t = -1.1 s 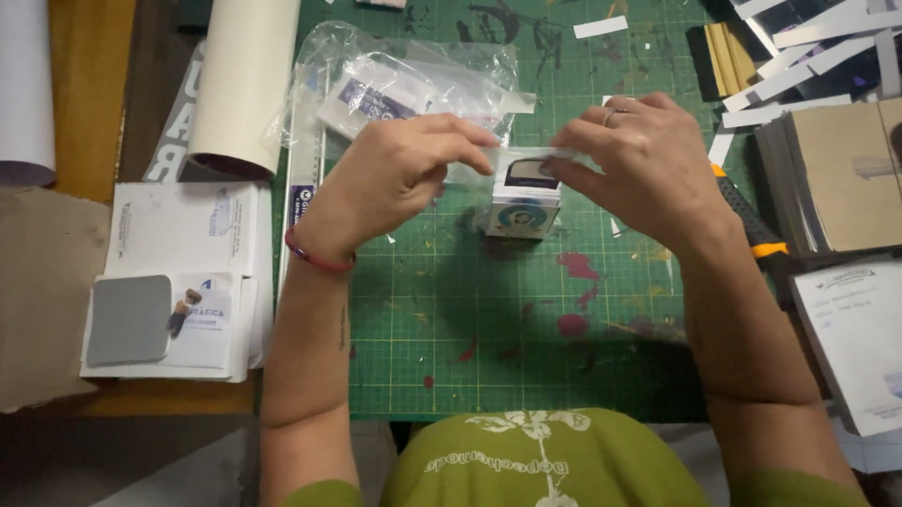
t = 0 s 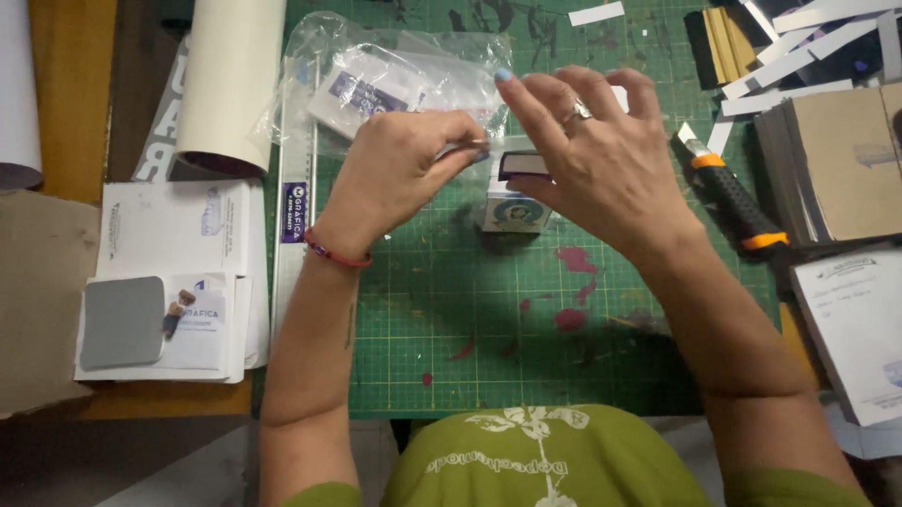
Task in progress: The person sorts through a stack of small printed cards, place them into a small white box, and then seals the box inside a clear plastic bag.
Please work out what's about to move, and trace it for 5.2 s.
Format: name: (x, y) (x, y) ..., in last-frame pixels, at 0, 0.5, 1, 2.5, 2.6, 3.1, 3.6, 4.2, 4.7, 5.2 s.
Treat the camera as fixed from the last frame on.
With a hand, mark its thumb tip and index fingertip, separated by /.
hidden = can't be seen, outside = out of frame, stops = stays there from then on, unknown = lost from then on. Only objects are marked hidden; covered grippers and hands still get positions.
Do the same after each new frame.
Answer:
small clear plastic bag: (507, 172) (512, 168) (528, 168) (531, 172) (533, 172) (530, 177) (526, 175) (519, 182) stops
purple-bordered label card: (524, 166) (527, 164) (536, 163) (544, 173) (542, 173) (543, 178) (542, 170) (540, 179) (537, 202) (543, 183)
left hand: (484, 155)/(484, 148) (484, 155)/(485, 146) (475, 161)/(483, 150) (475, 160)/(483, 158) (473, 158)/(481, 158) (480, 162)/(487, 161) (489, 176)/(498, 148) (508, 229)/(491, 128) (521, 231)/(527, 177) (520, 225)/(520, 173)
right hand: (515, 190)/(511, 77) (524, 171)/(533, 72) (596, 137)/(614, 138) (629, 144)/(638, 143) (631, 143)/(638, 145) (591, 172)/(587, 123) (558, 153)/(570, 149) (554, 156)/(567, 158) (563, 189)/(561, 162) (564, 160)/(576, 158)

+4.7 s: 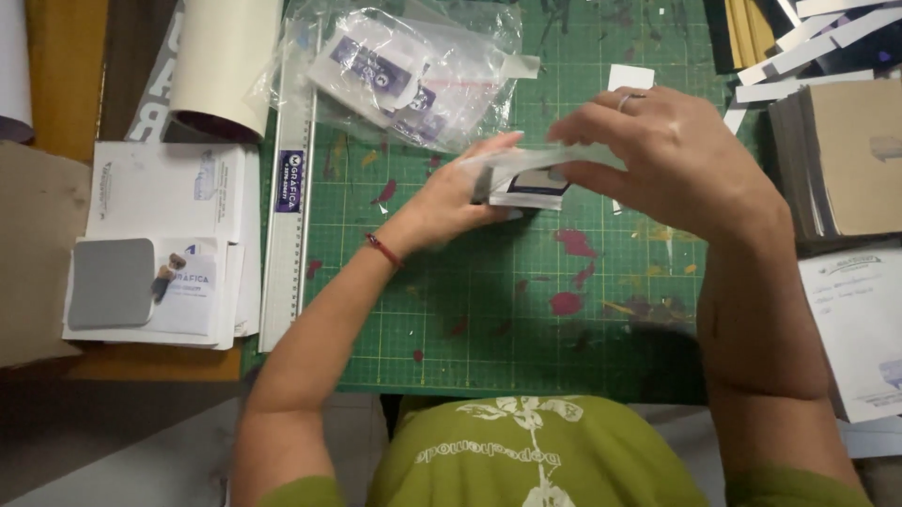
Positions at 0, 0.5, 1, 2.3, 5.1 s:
small clear plastic bag: (524, 168) (522, 161) (520, 166) (476, 176) (492, 212)
stack of small printed cards: (527, 196) (526, 187) (532, 193) (479, 200) (505, 252)
purple-bordered label card: (538, 180) (545, 161) (547, 170) hidden (459, 149)
left hand: (520, 212)/(530, 156) (519, 205)/(523, 153) (514, 195)/(523, 156) (454, 154)/(467, 133) (421, 173)/(428, 144)
right hand: (566, 168)/(566, 140) (568, 138)/(581, 135) (568, 144)/(577, 141) (563, 115)/(562, 81) outside

